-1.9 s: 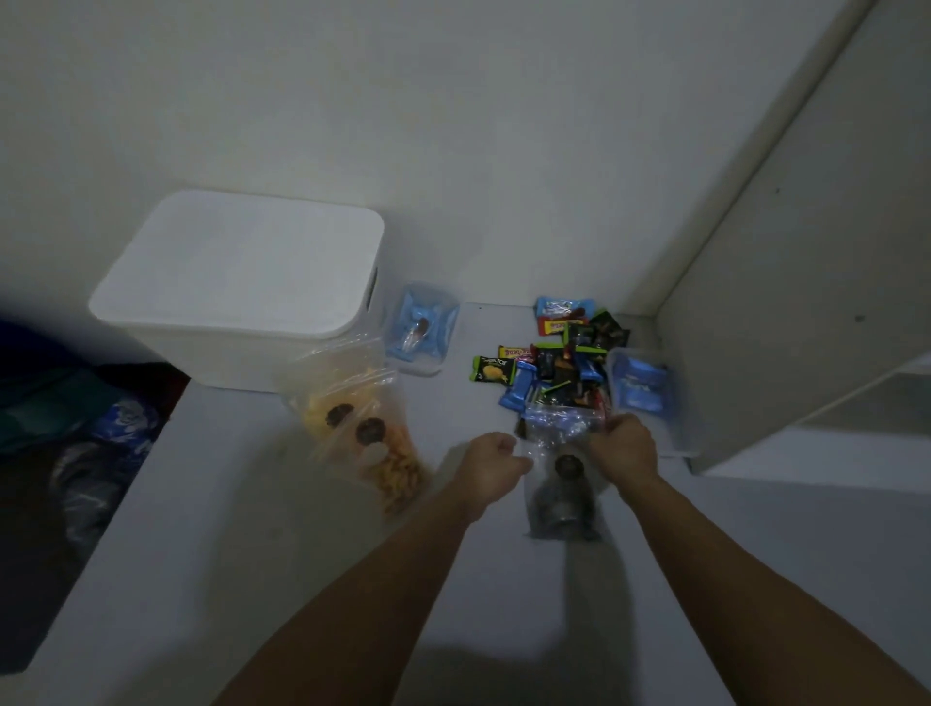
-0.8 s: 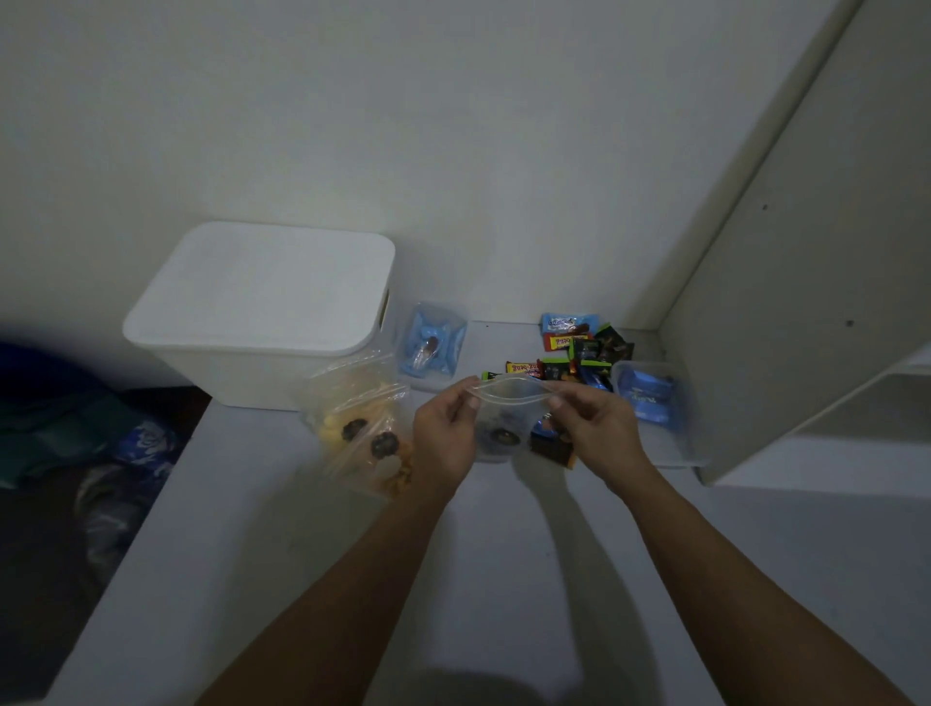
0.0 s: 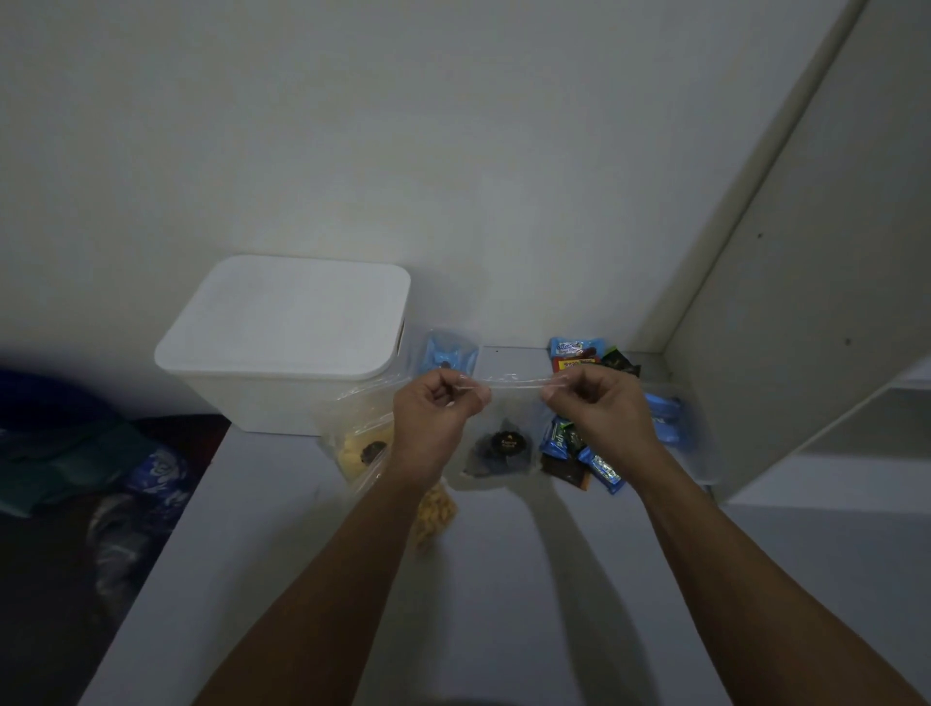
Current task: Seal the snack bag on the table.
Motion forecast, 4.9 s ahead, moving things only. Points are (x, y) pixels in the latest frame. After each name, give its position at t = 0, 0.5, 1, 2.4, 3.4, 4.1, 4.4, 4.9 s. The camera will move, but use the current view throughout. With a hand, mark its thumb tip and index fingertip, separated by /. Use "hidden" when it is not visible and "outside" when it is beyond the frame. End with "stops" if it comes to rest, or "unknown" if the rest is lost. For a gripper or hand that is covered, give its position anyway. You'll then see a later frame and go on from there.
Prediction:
clear zip bag of dark snacks: (503, 434) (511, 447) (511, 456) (508, 450) (506, 459) (457, 518) (439, 512) (446, 522)
left hand: (485, 394)/(477, 390) (503, 393)/(498, 392) (524, 399)/(518, 396) (494, 396)/(487, 389) (492, 435)/(500, 432) (421, 513)/(425, 515) (390, 465)/(382, 484) (223, 343)/(221, 351)
right hand: (543, 391)/(545, 387) (538, 399)/(541, 397) (538, 404)/(541, 403) (549, 407)/(563, 405) (537, 422)/(542, 438) (469, 455)/(467, 456) (443, 432)/(438, 425) (391, 338)/(397, 330)

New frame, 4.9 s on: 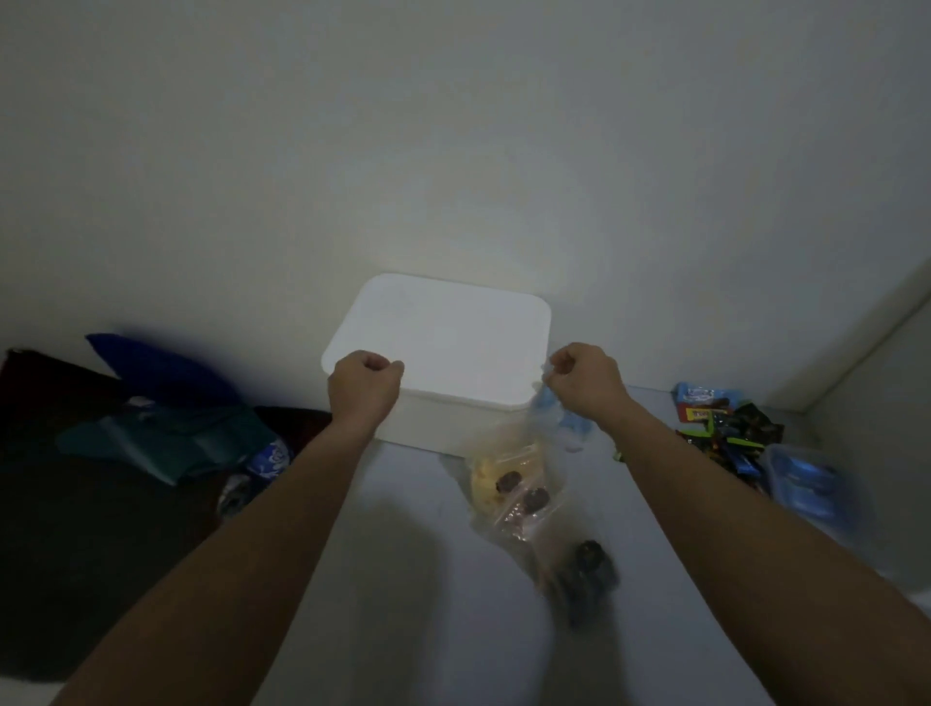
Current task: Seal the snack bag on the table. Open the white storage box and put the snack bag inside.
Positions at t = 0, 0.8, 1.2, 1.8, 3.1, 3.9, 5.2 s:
clear zip bag of dark snacks: (575, 568) (575, 568) (575, 568) (575, 568) (575, 568) (582, 571) (508, 351)
white storage box lid: (442, 338) (441, 340) (443, 314) (412, 380) (399, 634) (421, 610) (421, 610)
clear zip bag of golden-brown snacks: (535, 533) (535, 533) (535, 533) (535, 533) (535, 533) (539, 541) (476, 352)
left hand: (399, 362)/(394, 369) (336, 322)/(339, 328) (331, 306)/(333, 311) (322, 379)/(305, 335) (308, 639)/(289, 597) (512, 523)/(501, 502) (473, 322)/(471, 328)
right hand: (549, 374)/(552, 365) (535, 332)/(547, 322) (545, 300)/(548, 294) (526, 371)/(514, 357) (496, 680)/(498, 638) (594, 531)/(563, 487) (523, 315)/(514, 314)

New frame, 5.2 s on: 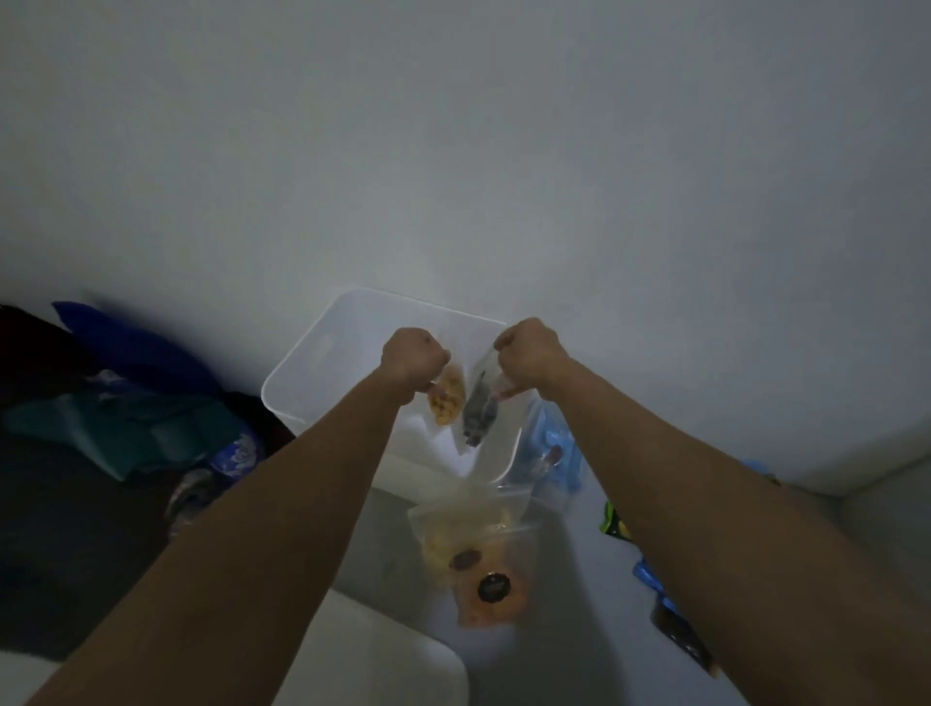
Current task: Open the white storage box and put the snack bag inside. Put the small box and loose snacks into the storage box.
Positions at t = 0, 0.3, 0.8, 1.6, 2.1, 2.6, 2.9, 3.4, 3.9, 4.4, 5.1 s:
clear zip bag of dark snacks: (483, 400) (496, 410) (515, 416) stops
clear zip bag of golden-brown snacks: (448, 392) (463, 422) (461, 438) (461, 453) hidden hidden hidden hidden hidden hidden hidden
clear zip bag of yellow snacks: (458, 536) (458, 536) (458, 536) (434, 537) (431, 460) (420, 396) (448, 438) (463, 438) stops
clear zip bag of orange snacks: (493, 579) (493, 579) (493, 579) (501, 595) (537, 477) (468, 410) (472, 447) (492, 436) (490, 447) stops
left hand: (446, 359)/(443, 364) (481, 393)/(483, 396) (455, 414)/(445, 426) (419, 502)/(436, 491) (380, 364)/(393, 369) (397, 351)/(399, 349) (439, 419)/(439, 424) (457, 437)/(457, 445) (650, 434)/(645, 436) (804, 642)/(784, 652) (786, 617)/(788, 607)
right hand: (506, 360)/(498, 353) (517, 366)/(515, 361) (538, 483)/(530, 486) (513, 582)/(507, 532) (561, 428)/(547, 423) (486, 377)/(489, 334) (481, 428)/(478, 421) (518, 430)/(507, 417) (725, 501)/(719, 505) (880, 667)/(882, 653) (889, 644)/(902, 622)

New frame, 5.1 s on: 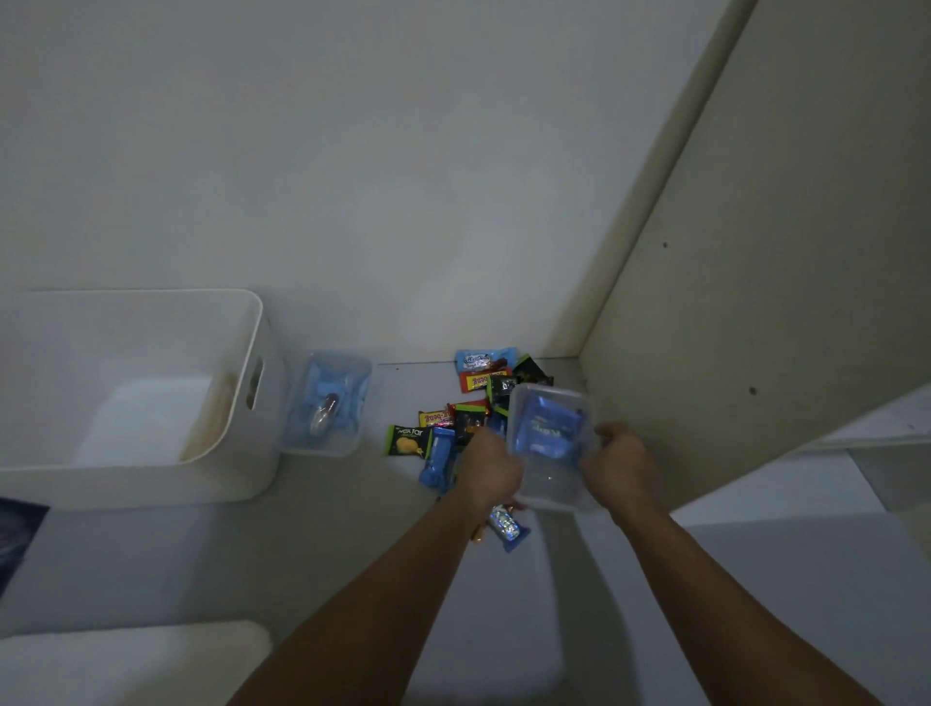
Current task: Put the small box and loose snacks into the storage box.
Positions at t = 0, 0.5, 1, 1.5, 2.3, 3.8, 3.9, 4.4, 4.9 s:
small clear box of dark blue packets: (550, 444) (355, 382) (341, 382) (351, 384) (39, 308) (100, 404) stops
small clear box of light blue packets: (327, 405) (327, 405) (327, 405) (347, 406) (74, 371) (147, 419) stops
left hand: (511, 464)/(510, 455) (309, 397)/(304, 385) (331, 414)/(308, 403) (326, 393)/(325, 398) outside (29, 341)/(17, 322) (89, 328)/(83, 303) (385, 399)/(393, 366) (487, 533)/(451, 446)
right hand: (582, 452)/(594, 432) (395, 397)/(400, 375) (374, 404)/(380, 380) (366, 398)/(375, 388) (58, 327)/(103, 325) (115, 370)/(138, 367) (150, 347)/(162, 347) (454, 391)/(453, 384) (489, 526)/(475, 431)

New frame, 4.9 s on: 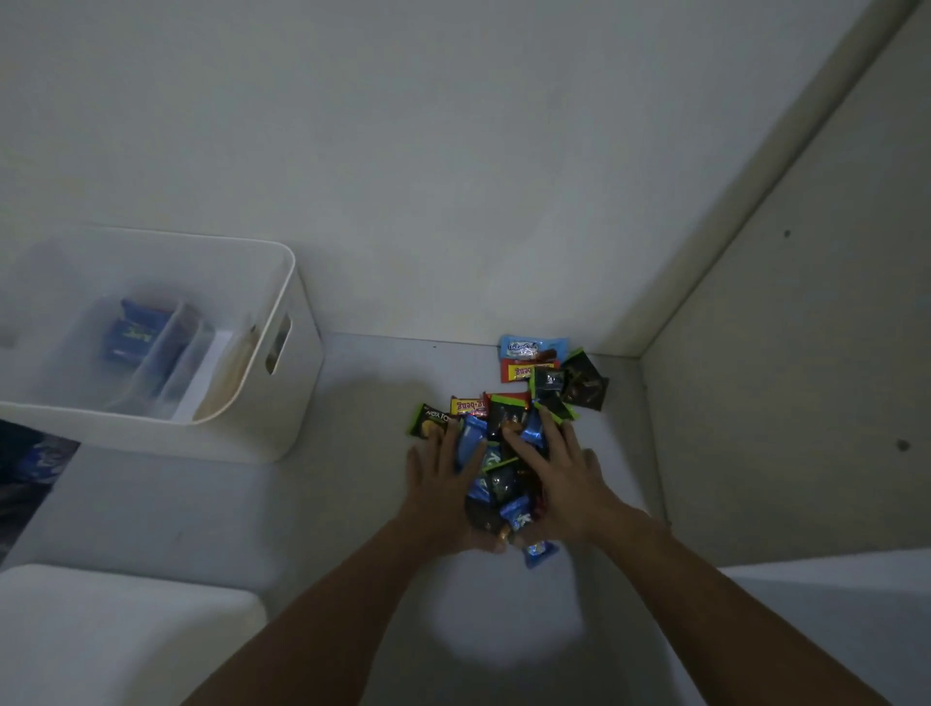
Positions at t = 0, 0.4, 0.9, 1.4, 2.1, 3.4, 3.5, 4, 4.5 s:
handful of mostly blue snack packets: (473, 454) (470, 456) (466, 454) (399, 372) (202, 370) (207, 360) stops
handful of brown, red and dark snack packets: (529, 488) (540, 468) (555, 462) (475, 365) (191, 325) (190, 390) stops
handful of blue and black snack packets: hidden hidden hidden (467, 508) hidden (492, 467) (488, 472) (475, 470) (471, 481)
handful of black cracker packets: hidden hidden (521, 516) (521, 516) hidden (523, 493) (524, 491) (523, 481) (533, 480)
left hand: (508, 544)/(481, 440) (500, 504)/(483, 442) (480, 474)/(476, 459) (398, 407)/(402, 398) (123, 341)/(147, 321) (494, 475)/(507, 410) (504, 484)/(519, 415) (472, 512)/(485, 447) (455, 503)/(460, 487)
right hand: (512, 537)/(510, 428) (528, 492)/(519, 445) (558, 479)/(551, 458) (474, 390)/(464, 367) (165, 299)/(171, 271) (513, 558)/(520, 451) (522, 551)/(519, 457) (519, 508)/(517, 462) (531, 494)/(530, 464)

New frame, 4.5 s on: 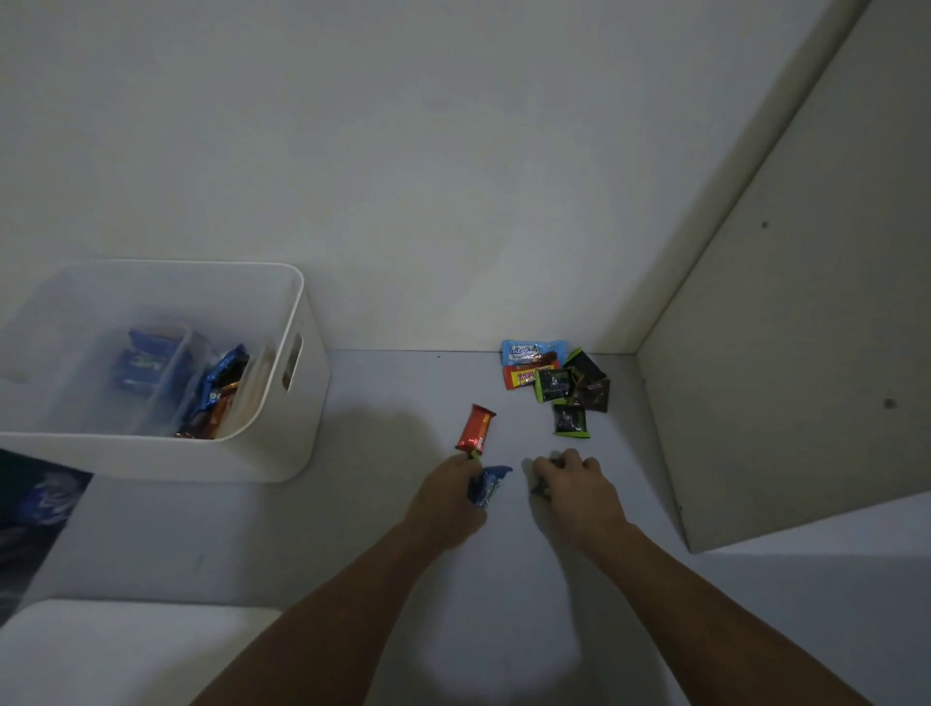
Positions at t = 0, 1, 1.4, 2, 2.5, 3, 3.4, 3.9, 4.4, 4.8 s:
handful of blue and black snack packets: (486, 483) (356, 349) (169, 329) (186, 383) (198, 421) (198, 421) (198, 421) (198, 421) (198, 421) hidden
handful of black cracker packets: (545, 477) (427, 346) (233, 303) (210, 394) (210, 394) (210, 394) (210, 394) (210, 394) (210, 394) hidden
handful of light blue and red snack packets: (531, 361) (531, 361) (531, 361) (531, 361) (531, 361) (531, 361) (538, 360) (519, 386) (444, 348) (212, 310)
handful of black and green snack packets: (573, 390) (573, 390) (573, 390) (573, 390) (573, 390) (567, 383) (579, 388) (577, 408) (520, 354) (281, 292)
left hand: (473, 505)/(476, 489) (342, 392)/(338, 368) (157, 367)/(141, 342) (225, 318)/(219, 293) (482, 397)/(466, 355) (525, 423)/(507, 374) (532, 401)/(530, 370) (525, 409)/(520, 378) (454, 370)/(442, 335) (231, 330)/(218, 292)
right hand: (545, 491)/(542, 462) (404, 367)/(410, 333) (188, 321)/(192, 285) (299, 299)/(314, 277) (561, 373)/(569, 361) (546, 408)/(574, 364) (562, 404)/(572, 384) (571, 425)/(579, 407) (514, 363)/(522, 346) (281, 303)/(283, 281)

